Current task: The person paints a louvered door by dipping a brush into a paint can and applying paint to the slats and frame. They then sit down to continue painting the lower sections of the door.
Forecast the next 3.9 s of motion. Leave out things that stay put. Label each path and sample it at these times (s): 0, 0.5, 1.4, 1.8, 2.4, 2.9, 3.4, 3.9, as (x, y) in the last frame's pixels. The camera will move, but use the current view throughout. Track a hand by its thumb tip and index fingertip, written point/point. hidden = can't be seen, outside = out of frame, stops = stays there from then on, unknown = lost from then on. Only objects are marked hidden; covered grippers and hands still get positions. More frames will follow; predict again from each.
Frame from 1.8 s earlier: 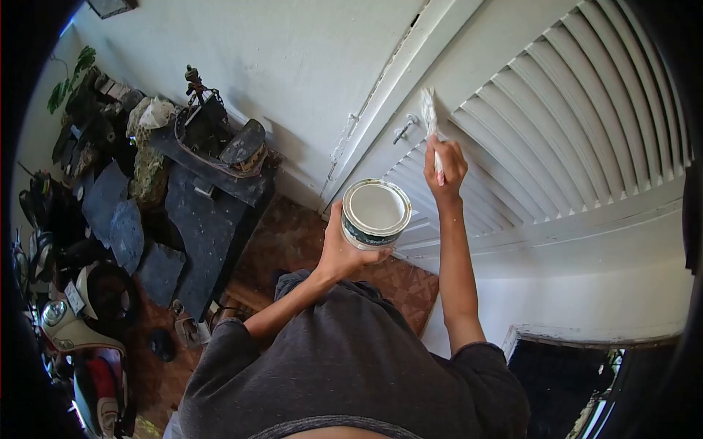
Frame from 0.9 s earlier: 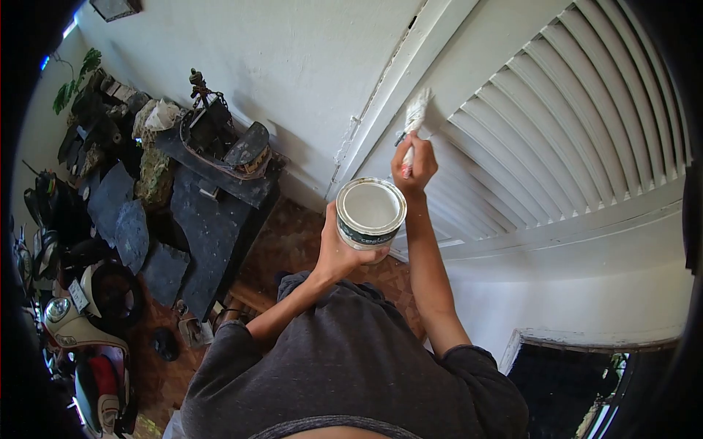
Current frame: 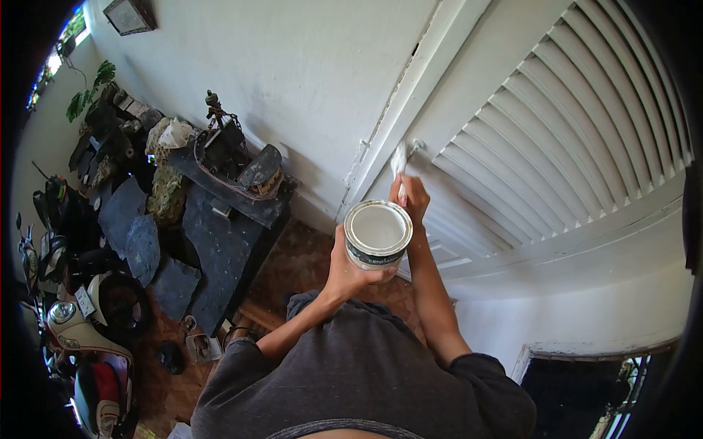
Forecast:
paintbrush with red-tipped handle: (400, 171) (500, 71) (529, 70) (438, 144) (526, 49) (455, 113) (564, 19) (423, 153)
right hand: (399, 177)/(400, 175) (499, 71)/(500, 69) (523, 67)/(529, 70) (437, 148)/(445, 144) (519, 54)/(519, 52) (455, 112)/(463, 111) (545, 8)/(549, 1) (421, 160)/(425, 153)

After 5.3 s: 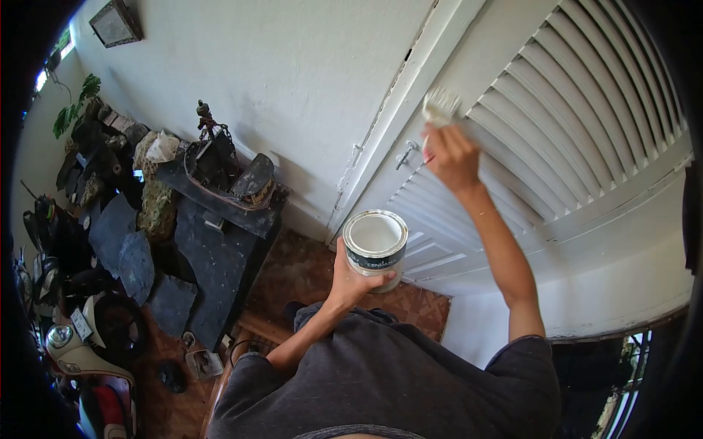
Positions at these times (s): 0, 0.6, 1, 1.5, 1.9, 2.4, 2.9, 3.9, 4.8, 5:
open paint can: (376, 246) (377, 246) (380, 245) (391, 247) (389, 249) (389, 251) (386, 260) (370, 282) (353, 274) (353, 269)
paintbrush with red-tipped handle: (435, 123) (500, 43) (444, 127) (555, 22) (538, 64) (440, 285) (439, 251) (419, 208) (429, 223) (446, 249)
left hand: (397, 274)/(364, 233) (397, 273)/(365, 233) (399, 275)/(368, 231) (407, 279)/(377, 234) (404, 280)/(373, 234) (402, 285)/(378, 235) (399, 291)/(373, 242) (398, 301)/(364, 275) (375, 302)/(347, 264) (373, 298)/(348, 261)
right hand: (430, 137)/(429, 128) (502, 49)/(496, 39) (438, 149)/(435, 138) (554, 28)/(553, 16) (530, 64)/(537, 55) (446, 282)/(447, 282) (442, 252)/(443, 250) (412, 219)/(416, 209) (428, 231)/(431, 223) (447, 251)/(449, 247)

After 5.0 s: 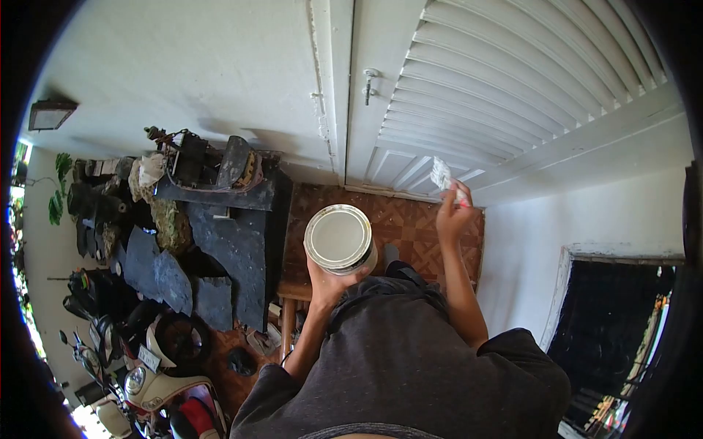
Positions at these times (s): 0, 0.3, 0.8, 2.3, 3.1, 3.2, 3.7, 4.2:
open paint can: (341, 240) (353, 237) (380, 253) (425, 300) (420, 307) (420, 307) (424, 306) (418, 308)
paintbrush with red-tipped handle: (450, 183) (465, 194) (479, 202) (462, 298) (448, 307) (453, 298) (452, 267) (454, 286)
left hand: (369, 269)/(334, 231) (379, 267)/(351, 227) (405, 282)/(371, 244) (439, 320)/(396, 292) (435, 327)/(391, 299) (436, 326)/(392, 299) (439, 324)/(396, 298) (433, 326)/(389, 298)
right hand: (451, 185)/(453, 180) (477, 199)/(471, 197) (500, 209)/(486, 203) (463, 294)/(460, 290) (443, 306)/(443, 303) (463, 281)/(457, 283) (478, 236)/(462, 250) (481, 264)/(466, 271)

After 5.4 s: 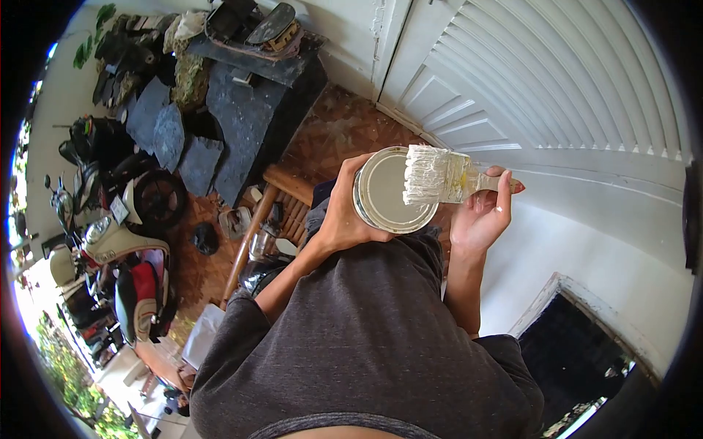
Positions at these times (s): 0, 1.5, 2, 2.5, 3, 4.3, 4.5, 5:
open paint can: (395, 191) (470, 180) (468, 163) (403, 129) (405, 125) (422, 132) stops
paintbrush with red-tipped handle: (459, 179) (524, 224) (513, 201) (496, 124) (454, 92) (506, 137) (460, 100) (519, 160)
left hand: (396, 229)/(375, 156) (451, 222)/(470, 162) (454, 204)/(470, 161) (388, 173)/(400, 146) (394, 161)/(399, 136) (406, 162)/(415, 137) (402, 162)/(413, 127) (407, 163)/(416, 129)
right hand: (512, 173)/(494, 172) (537, 250)/(534, 241) (523, 231)/(521, 220) (496, 135)/(493, 131) (457, 99)/(452, 97) (503, 141)/(498, 138) (461, 104)/(461, 103) (518, 164)/(516, 161)

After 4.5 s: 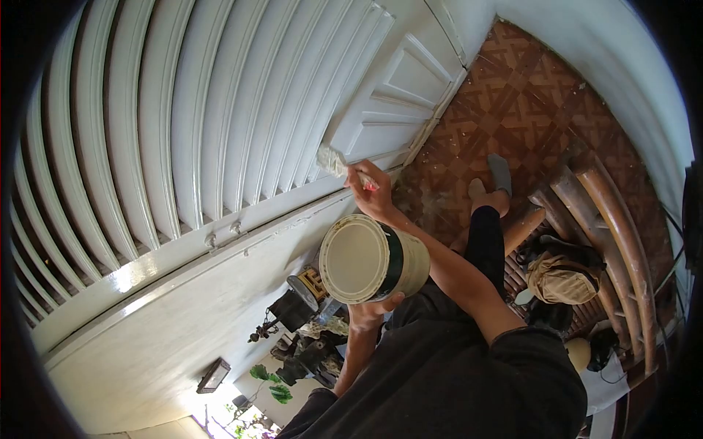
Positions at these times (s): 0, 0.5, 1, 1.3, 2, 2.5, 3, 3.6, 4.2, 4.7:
open paint can: (373, 259) (376, 259) (378, 258) (376, 257) (382, 255) (385, 252) (378, 268) (377, 283) (385, 288) (385, 287)
paintbrush with red-tipped handle: (346, 170) (408, 68) (377, 107) (428, 45) (443, 19) (406, 67) (349, 163) (334, 184) (350, 163) (331, 200)
left hand: (401, 296)/(373, 258) (400, 295)/(375, 257) (405, 293)/(383, 257) (401, 293)/(379, 256) (408, 291)/(378, 251) (410, 290)/(390, 257) (405, 306)/(384, 268) (400, 317)/(385, 285) (408, 323)/(392, 291) (407, 321)/(391, 285)
right hand: (351, 169)/(351, 168) (416, 68)/(412, 72) (382, 107)/(381, 112) (436, 41)/(433, 44) (451, 21)/(447, 25) (415, 61)/(412, 66) (351, 170)/(352, 169) (337, 191)/(338, 187) (354, 169)/(353, 168) (334, 202)/(334, 202)

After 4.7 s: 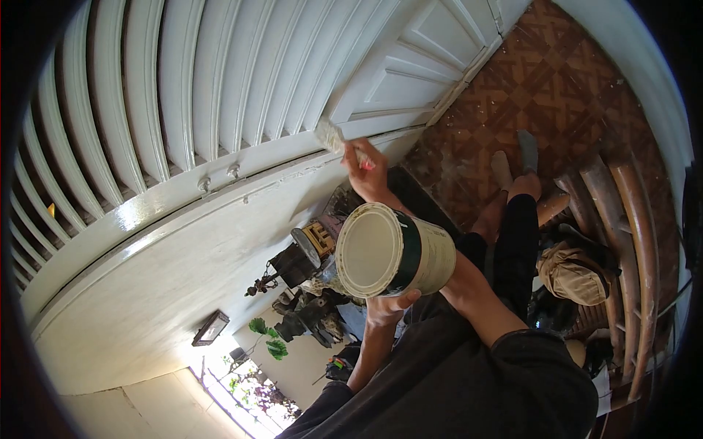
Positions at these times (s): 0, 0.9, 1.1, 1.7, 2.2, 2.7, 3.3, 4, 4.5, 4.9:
open paint can: (393, 251) (398, 247) (399, 249) (394, 249) (393, 246) (391, 236) (388, 243) stops
paintbrush with red-tipped handle: (343, 146) (378, 158) (411, 127) (401, 119) (401, 117) (403, 111) (399, 115) (424, 111) (393, 103) (400, 108)
left hand: (414, 295)/(400, 250) (412, 292)/(404, 251) (408, 294)/(406, 249) (416, 287)/(402, 253) (408, 291)/(389, 245) (402, 272)/(394, 239) (401, 286)/(380, 244) (401, 278)/(388, 240) (400, 274)/(385, 240) (399, 278)/(390, 247)
right hand: (346, 148)/(345, 149) (380, 157)/(380, 162) (419, 124)/(415, 127) (416, 119)/(412, 121) (411, 116)/(407, 117) (417, 110)/(413, 112) (413, 116)/(408, 118) (431, 110)/(427, 111) (404, 109)/(400, 108) (410, 115)/(408, 114)

